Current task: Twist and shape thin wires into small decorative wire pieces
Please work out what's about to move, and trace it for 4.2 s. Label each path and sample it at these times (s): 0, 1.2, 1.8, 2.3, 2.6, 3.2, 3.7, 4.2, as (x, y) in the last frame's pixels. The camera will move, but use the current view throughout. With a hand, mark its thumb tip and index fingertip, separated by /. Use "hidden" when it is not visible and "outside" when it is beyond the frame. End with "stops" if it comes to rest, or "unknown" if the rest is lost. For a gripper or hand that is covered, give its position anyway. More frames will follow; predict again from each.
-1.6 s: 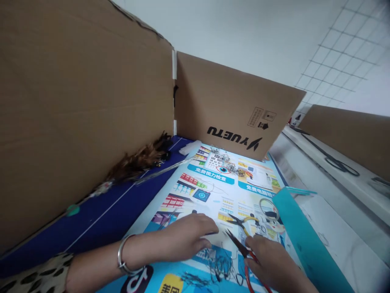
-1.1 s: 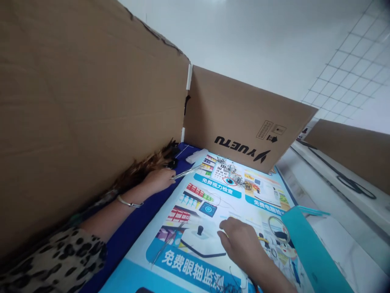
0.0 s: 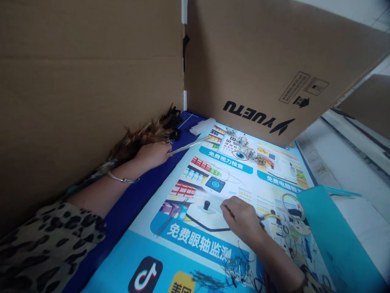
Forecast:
left hand: (173, 155)/(169, 155) (168, 148)/(168, 150) (168, 144)/(166, 147) (171, 142)/(170, 145) (172, 145)/(171, 147) (170, 145)/(168, 148) stops

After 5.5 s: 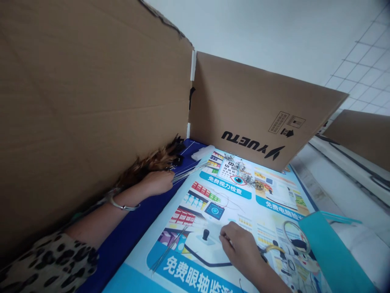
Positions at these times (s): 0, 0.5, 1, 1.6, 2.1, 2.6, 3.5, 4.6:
small bunch of thin silver wires: (185, 172) (186, 172) (193, 155) (286, 229) (218, 230) (219, 225) (224, 219) (223, 222)
left hand: (171, 182)/(171, 182) (175, 184)/(173, 187) (174, 173)/(174, 174) (226, 233)/(225, 238) (181, 240)/(175, 234) (181, 245)/(176, 240) unknown
right hand: (225, 236)/(222, 238) (225, 236)/(222, 239) (225, 236)/(222, 238) (233, 235)/(223, 231) (233, 229)/(230, 237) (235, 222)/(232, 226) (234, 223)/(231, 228) (214, 240)/(212, 250)

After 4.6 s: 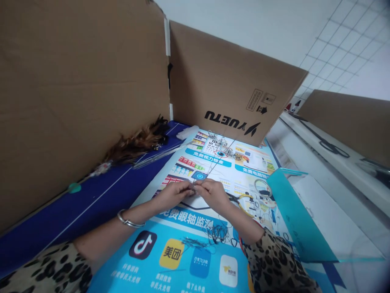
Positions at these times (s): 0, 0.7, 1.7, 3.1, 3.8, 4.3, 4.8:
small bunch of thin silver wires: (204, 177) (209, 172) (206, 180) (201, 177) (201, 171) (199, 174) (196, 183)
left hand: (192, 191)/(192, 195) (194, 188)/(197, 184) (181, 201)/(180, 205) (193, 201)/(194, 202) (192, 199)/(191, 201) (192, 198)/(190, 201) unknown
right hand: (197, 187)/(196, 194) (195, 188)/(194, 195) (200, 184)/(199, 187) (192, 191)/(190, 194) (190, 193)/(191, 197) (190, 193)/(191, 197) (196, 194)/(194, 193)

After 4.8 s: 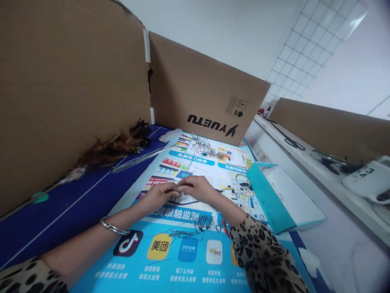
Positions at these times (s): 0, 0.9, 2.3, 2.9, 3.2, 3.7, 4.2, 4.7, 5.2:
red-handled scissors: (225, 225) (225, 216) (208, 206) (203, 200) (204, 201) (204, 202) (199, 196) stops
small bunch of thin silver wires: (181, 177) (180, 182) (193, 177) (195, 181) (195, 184) (193, 189) (188, 187) stops
right hand: (181, 187)/(180, 186) (236, 225)/(230, 210) (200, 203)/(200, 196) (195, 201)/(193, 195) (195, 202)/(194, 196) (196, 206)/(198, 207) (196, 206)/(197, 205) (190, 203)/(196, 200) (192, 204)/(197, 202)

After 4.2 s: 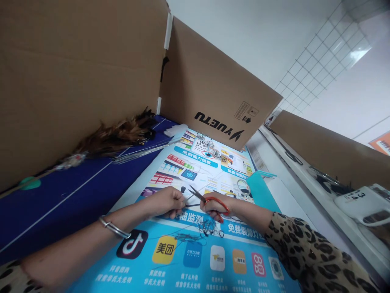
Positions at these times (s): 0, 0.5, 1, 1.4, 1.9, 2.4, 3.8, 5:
red-handled scissors: (208, 202) (206, 199) (206, 200) (205, 201) (235, 207) (239, 211) (238, 206) (238, 207)
small bunch of thin silver wires: (199, 191) (195, 191) (195, 191) (191, 195) (192, 195) (192, 183) (207, 182) (210, 186)
left hand: (188, 206)/(181, 212) (184, 205)/(179, 212) (185, 205)/(180, 211) (184, 206)/(179, 213) (186, 205)/(180, 210) (192, 188)/(185, 192) (200, 187)/(197, 184) (200, 188)/(199, 188)
right hand: (205, 212)/(205, 210) (201, 209)/(207, 206) (201, 209)/(206, 208) (199, 207)/(202, 211) (227, 212)/(227, 207) (241, 212)/(238, 201) stops

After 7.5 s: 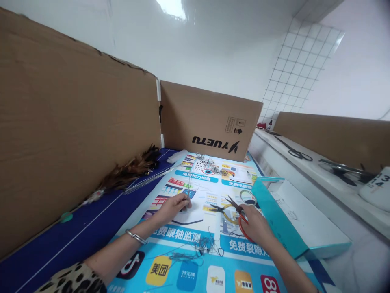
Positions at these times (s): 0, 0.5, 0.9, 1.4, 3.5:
red-handled scissors: (241, 214) (239, 223) (222, 231) (217, 230) hidden
small bunch of thin silver wires: (189, 192) (194, 190) (202, 201) (200, 215) (190, 215)
left hand: (189, 201)/(190, 205) (190, 202)/(189, 207) (194, 219)/(191, 221) (193, 231)/(190, 234) (188, 225)/(187, 229)
right hand: (242, 219)/(241, 207) (232, 221)/(236, 215) (212, 234)/(214, 224) (205, 232)/(207, 227) unknown

